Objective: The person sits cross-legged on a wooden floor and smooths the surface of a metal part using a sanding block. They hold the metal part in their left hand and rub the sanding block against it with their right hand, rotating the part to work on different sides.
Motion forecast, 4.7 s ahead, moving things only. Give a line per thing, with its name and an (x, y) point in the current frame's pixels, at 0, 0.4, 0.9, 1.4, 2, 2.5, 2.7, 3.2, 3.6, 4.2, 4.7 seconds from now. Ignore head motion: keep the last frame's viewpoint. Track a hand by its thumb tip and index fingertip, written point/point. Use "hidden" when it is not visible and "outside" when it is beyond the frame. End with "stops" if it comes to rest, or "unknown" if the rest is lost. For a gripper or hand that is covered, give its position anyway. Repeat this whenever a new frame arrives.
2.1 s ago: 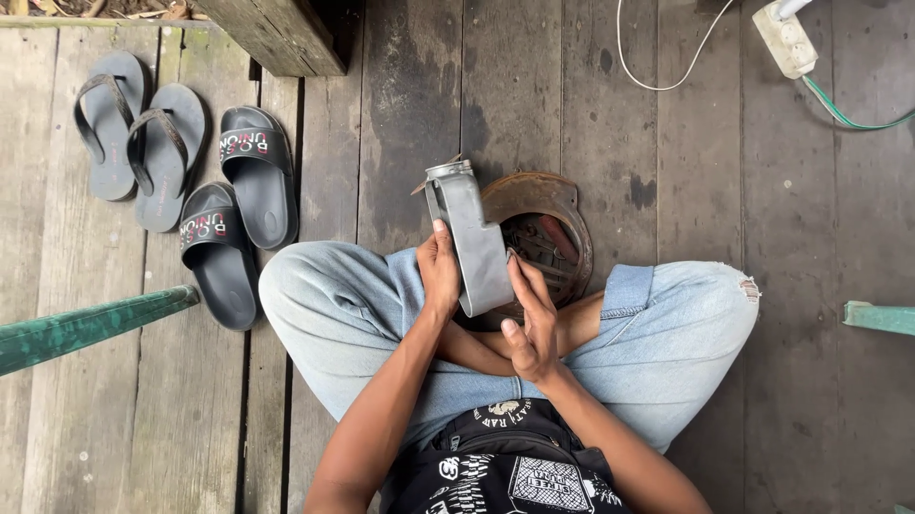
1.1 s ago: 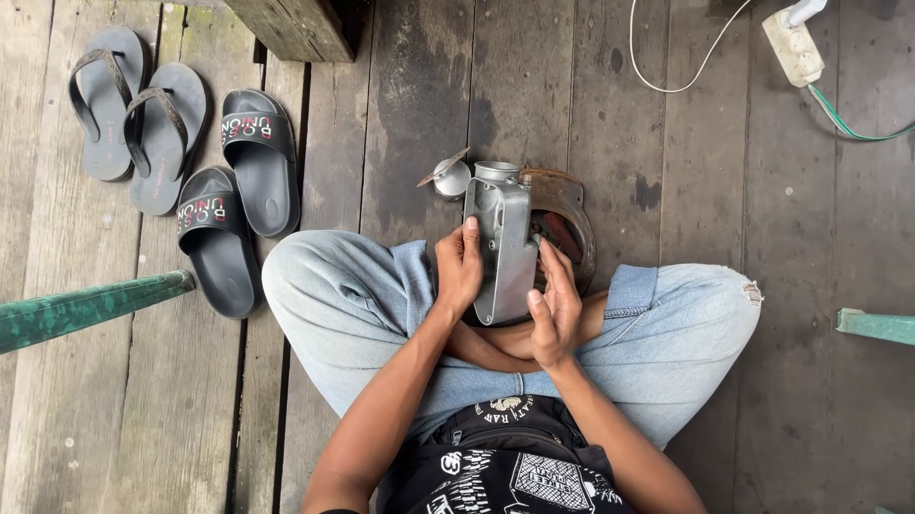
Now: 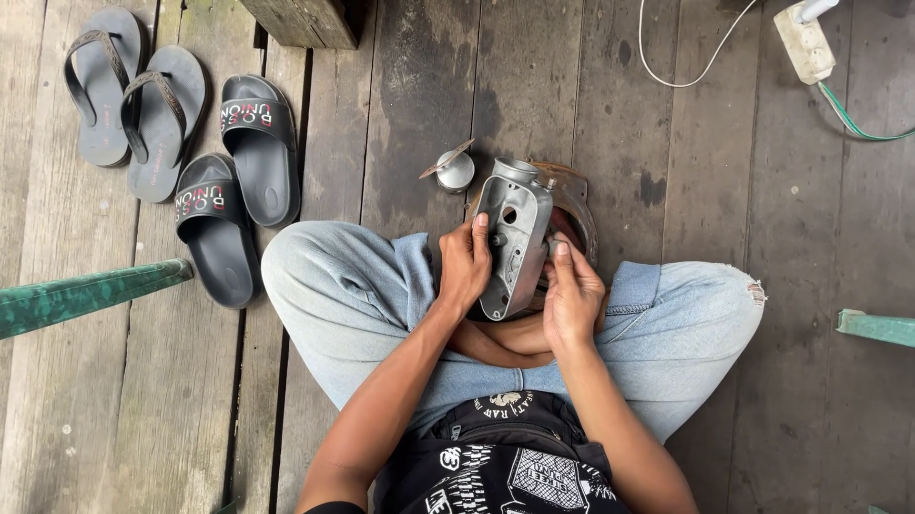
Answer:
grey cast metal housing: (512, 240) (503, 235) (498, 232) (496, 230) (493, 232) (492, 230) (493, 232) (495, 236) (491, 235) (498, 241) (503, 257)
small grey sanding pad: (553, 246) (562, 251) (552, 260) (541, 267) hidden hidden hidden hidden hidden (527, 245) hidden
left hand: (478, 215)/(485, 252) (470, 213)/(476, 253) (467, 210)/(474, 248) (465, 210)/(472, 246) (463, 211)/(470, 248) (461, 211)/(467, 249) (462, 210)/(469, 249) (468, 212)/(471, 253) (463, 212)/(467, 251) (476, 218)/(474, 257) (480, 236)/(480, 271)
right hand: (558, 248)/(560, 234) (578, 250)/(577, 238) (548, 271)/(551, 259) (546, 268)/(550, 254) (523, 279)/(527, 278) (523, 273)/(526, 274) (518, 277)/(527, 266) (511, 283)/(524, 257) (511, 285)/(531, 258) (516, 250)/(542, 222) (517, 294)/(535, 261)

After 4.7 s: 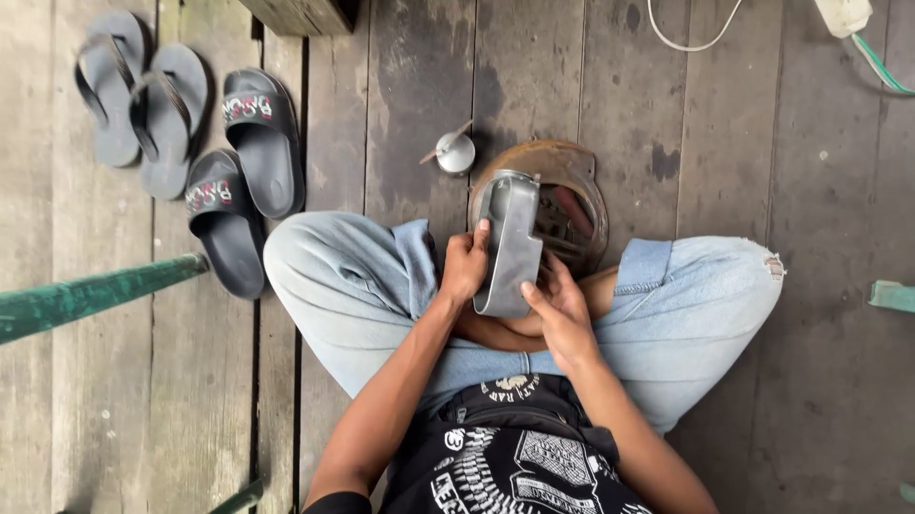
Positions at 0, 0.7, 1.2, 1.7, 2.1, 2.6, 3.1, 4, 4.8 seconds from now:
grey cast metal housing: (509, 244) (518, 253) (517, 241) (521, 246) (520, 246) (526, 249) (540, 244) (532, 243) (524, 237)
small grey sanding pad: hidden hidden (515, 240) (512, 245) (509, 250) hidden hidden (558, 174) (586, 256)
left hand: (484, 223)/(486, 260) (500, 230)/(507, 266) (495, 220)/(503, 257) (498, 224)/(502, 262) (494, 224)/(500, 262) (499, 227)/(502, 265) (509, 233)/(511, 261) (508, 222)/(514, 258) (500, 219)/(510, 256)
right hand: (522, 286)/(542, 249) (503, 288)/(544, 238) (504, 244)/(564, 200) (492, 273)/(547, 227) (492, 257)/(552, 210) (533, 237)/(571, 195) (450, 233)/(447, 225) (556, 182)/(566, 206) (579, 260)/(595, 283)

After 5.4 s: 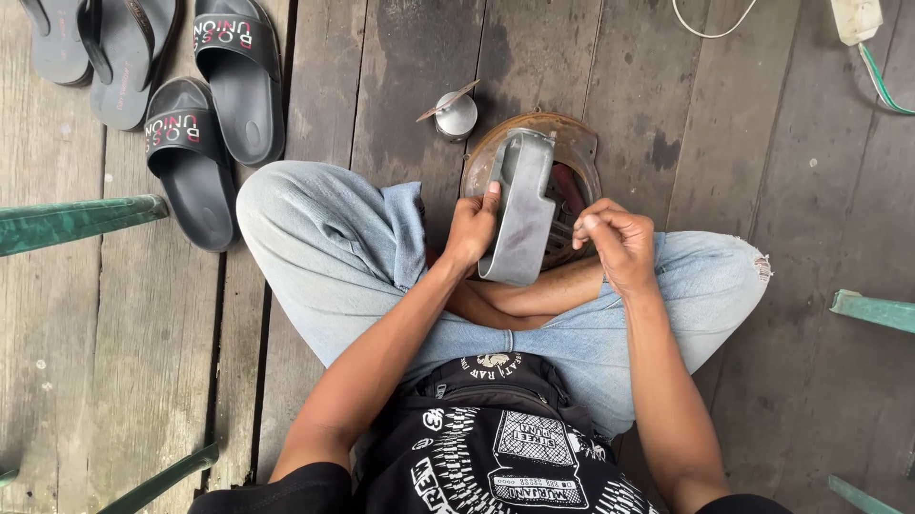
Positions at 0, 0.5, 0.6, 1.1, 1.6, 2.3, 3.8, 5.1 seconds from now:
grey cast metal housing: (520, 207) (511, 189) (512, 189) (513, 189) (505, 184) (516, 193) (490, 175) (470, 167)
small grey sanding pad: (583, 224) (572, 209) (572, 213) (555, 225) (537, 233) (547, 215) hidden hidden
left hand: (494, 186)/(500, 226) (482, 169)/(489, 207) (483, 171)/(490, 207) (483, 167)/(486, 206) (475, 165)/(480, 205) (488, 166)/(487, 211) (455, 160)/(471, 196) (434, 163)/(457, 193)
right hand: (585, 217)/(582, 236) (576, 208)/(566, 227) (567, 215)/(567, 229) (558, 223)/(559, 214) (534, 235)/(538, 240) (543, 215)/(547, 244) (532, 227)/(536, 249) (527, 226)/(518, 255)

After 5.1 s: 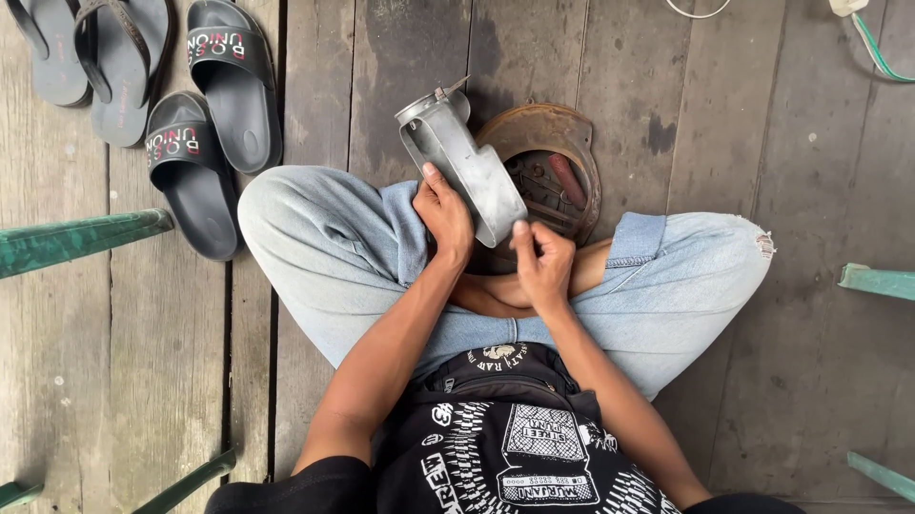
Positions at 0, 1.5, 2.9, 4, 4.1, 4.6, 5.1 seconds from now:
grey cast metal housing: (463, 168) (472, 170) (472, 169) (470, 167) (473, 170) (473, 172) (486, 178)
left hand: (426, 167)/(452, 195) (437, 165)/(459, 199) (436, 165)/(459, 200) (435, 165)/(459, 198) (438, 164)/(461, 197) (439, 165)/(461, 197) (454, 164)/(470, 200)
right hand: (521, 224)/(514, 252) (529, 222)/(525, 251) (519, 230)/(516, 260) (522, 225)/(521, 255) (531, 219)/(525, 250) (530, 224)/(522, 258) (531, 207)/(550, 188)

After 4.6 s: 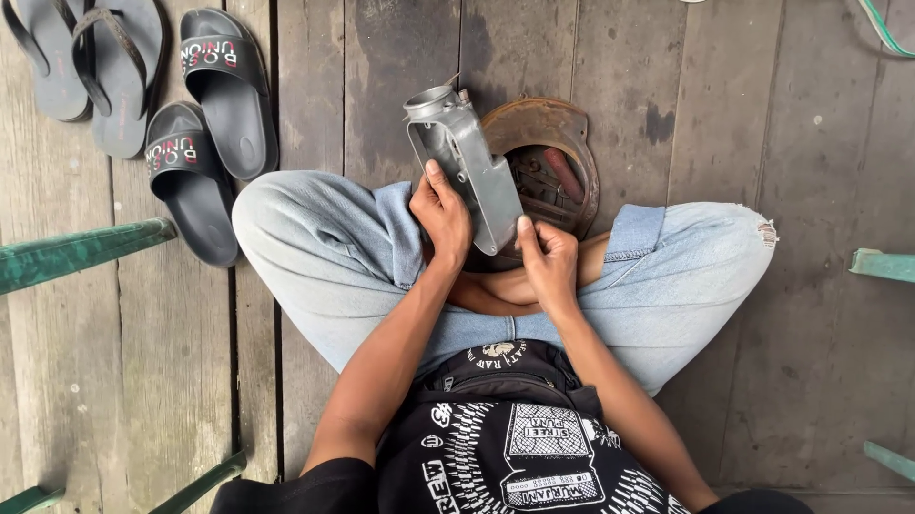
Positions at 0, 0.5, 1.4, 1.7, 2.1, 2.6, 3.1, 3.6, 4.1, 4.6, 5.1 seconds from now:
right hand: (525, 220)/(518, 255) (525, 203)/(544, 183) (514, 232)/(530, 201) (514, 232)/(530, 199) (526, 220)/(542, 189) (523, 219)/(533, 192) (520, 225)/(534, 193) (511, 233)/(532, 197) (513, 230)/(531, 194) (506, 231)/(531, 188) (506, 232)/(538, 191)

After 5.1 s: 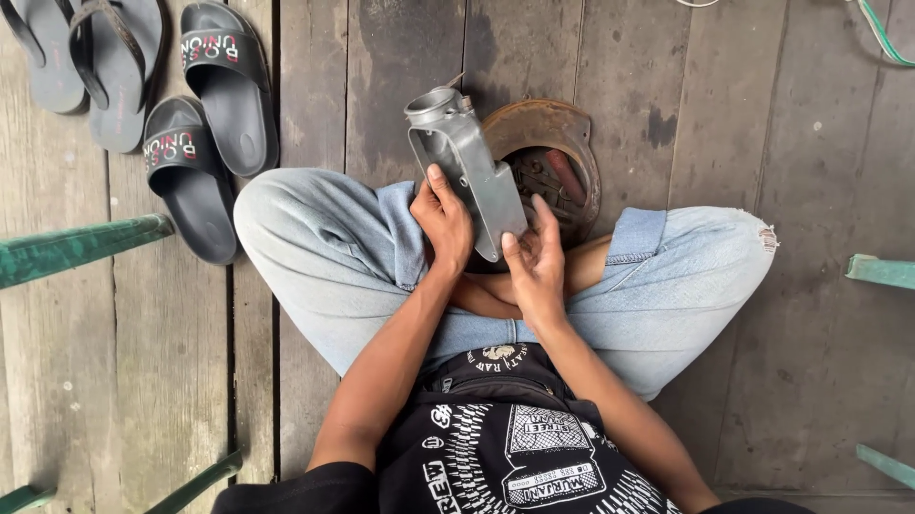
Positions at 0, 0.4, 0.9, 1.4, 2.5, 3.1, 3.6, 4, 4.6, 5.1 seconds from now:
grey cast metal housing: (467, 173) (464, 173) (459, 173) (459, 172) (461, 173) (470, 179) (484, 186) (484, 193) (473, 183) (478, 184)
left hand: (432, 169)/(454, 204) (432, 167)/(454, 202) (424, 167)/(450, 201) (426, 168)/(450, 201) (428, 168)/(452, 203) (437, 169)/(459, 208) (452, 170)/(466, 210) (455, 176)/(469, 216) (440, 169)/(458, 211) (447, 167)/(460, 211)
right hand: (505, 237)/(537, 197) (526, 218)/(548, 186) (519, 218)/(541, 185) (521, 219)/(544, 186) (519, 201)/(558, 167) (501, 205)/(541, 158) (516, 178)/(554, 140) (511, 194)/(544, 158) (508, 230)/(538, 193) (518, 201)/(543, 170)

